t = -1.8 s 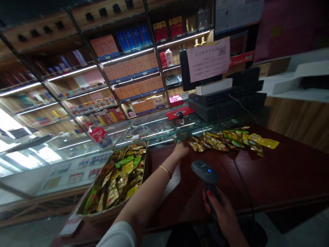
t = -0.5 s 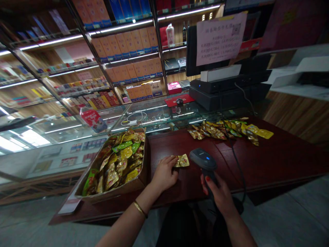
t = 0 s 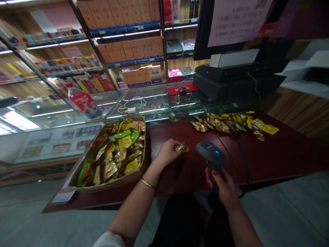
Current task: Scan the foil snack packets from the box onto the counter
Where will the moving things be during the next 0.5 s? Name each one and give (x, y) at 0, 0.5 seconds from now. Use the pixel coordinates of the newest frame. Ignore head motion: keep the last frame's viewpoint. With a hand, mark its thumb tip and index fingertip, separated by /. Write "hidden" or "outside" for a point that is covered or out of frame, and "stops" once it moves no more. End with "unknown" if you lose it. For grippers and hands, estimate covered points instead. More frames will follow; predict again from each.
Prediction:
left hand: (184, 152)/(183, 148) (179, 139)/(178, 136)

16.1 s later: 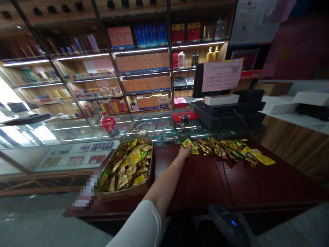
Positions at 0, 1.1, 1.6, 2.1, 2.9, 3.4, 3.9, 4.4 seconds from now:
gold foil snack packet: hidden hidden hidden (157, 165) (177, 154) (176, 153) (182, 159) (195, 151)
left hand: (195, 146)/(189, 144) (137, 176)/(137, 169) (135, 172)/(138, 169) (147, 165)/(151, 162) (178, 152)/(179, 149) (177, 153)/(176, 149) (184, 158)/(182, 156) (183, 158)/(183, 150)

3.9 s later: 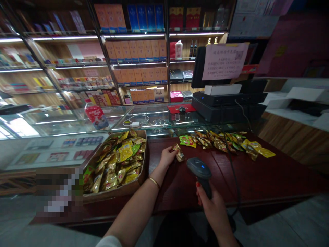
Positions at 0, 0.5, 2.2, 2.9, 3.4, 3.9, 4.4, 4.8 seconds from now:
handheld barcode scanner: (200, 170) (197, 169) (203, 166) (203, 170) (203, 170) (213, 172) (202, 171) (198, 171)
gold foil snack packet: (178, 153) (194, 146) stops
yellow foil snack packet: (125, 152) (125, 152) (179, 157) (179, 153) (182, 155) (218, 154) (219, 158) (219, 158)
left hand: (181, 151)/(178, 149) (180, 151)/(180, 142) (179, 161)/(178, 147) (177, 162)/(180, 144) (181, 161)/(180, 148) (213, 154)/(212, 151) (130, 150)/(133, 145) (131, 158)/(131, 148)
right hand: (197, 183)/(197, 189) (195, 183)/(195, 189) (202, 180)/(201, 177) (203, 182)/(201, 185) (202, 182)/(200, 183) (211, 185)/(209, 189) (201, 185)/(201, 188) (197, 186)/(197, 187)

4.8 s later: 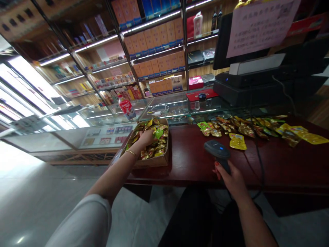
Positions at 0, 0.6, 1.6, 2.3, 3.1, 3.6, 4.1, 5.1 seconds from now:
handheld barcode scanner: (217, 151) (218, 153) (210, 160) (210, 160) (233, 154) (221, 154) (217, 153) (218, 160)
green foil snack packet: (159, 132) (191, 142) (187, 140) (190, 140) (217, 138) (237, 136) stops
left hand: (156, 140)/(155, 133) (192, 149)/(189, 139) (191, 151)/(187, 136) (189, 151)/(190, 137) unknown
right hand: (215, 163)/(216, 165) (216, 166)/(216, 165) (212, 171)/(210, 168) (212, 170)/(210, 167) (231, 165)/(231, 171) (221, 166)/(223, 171) (215, 165)/(216, 168) (220, 171)/(219, 170)

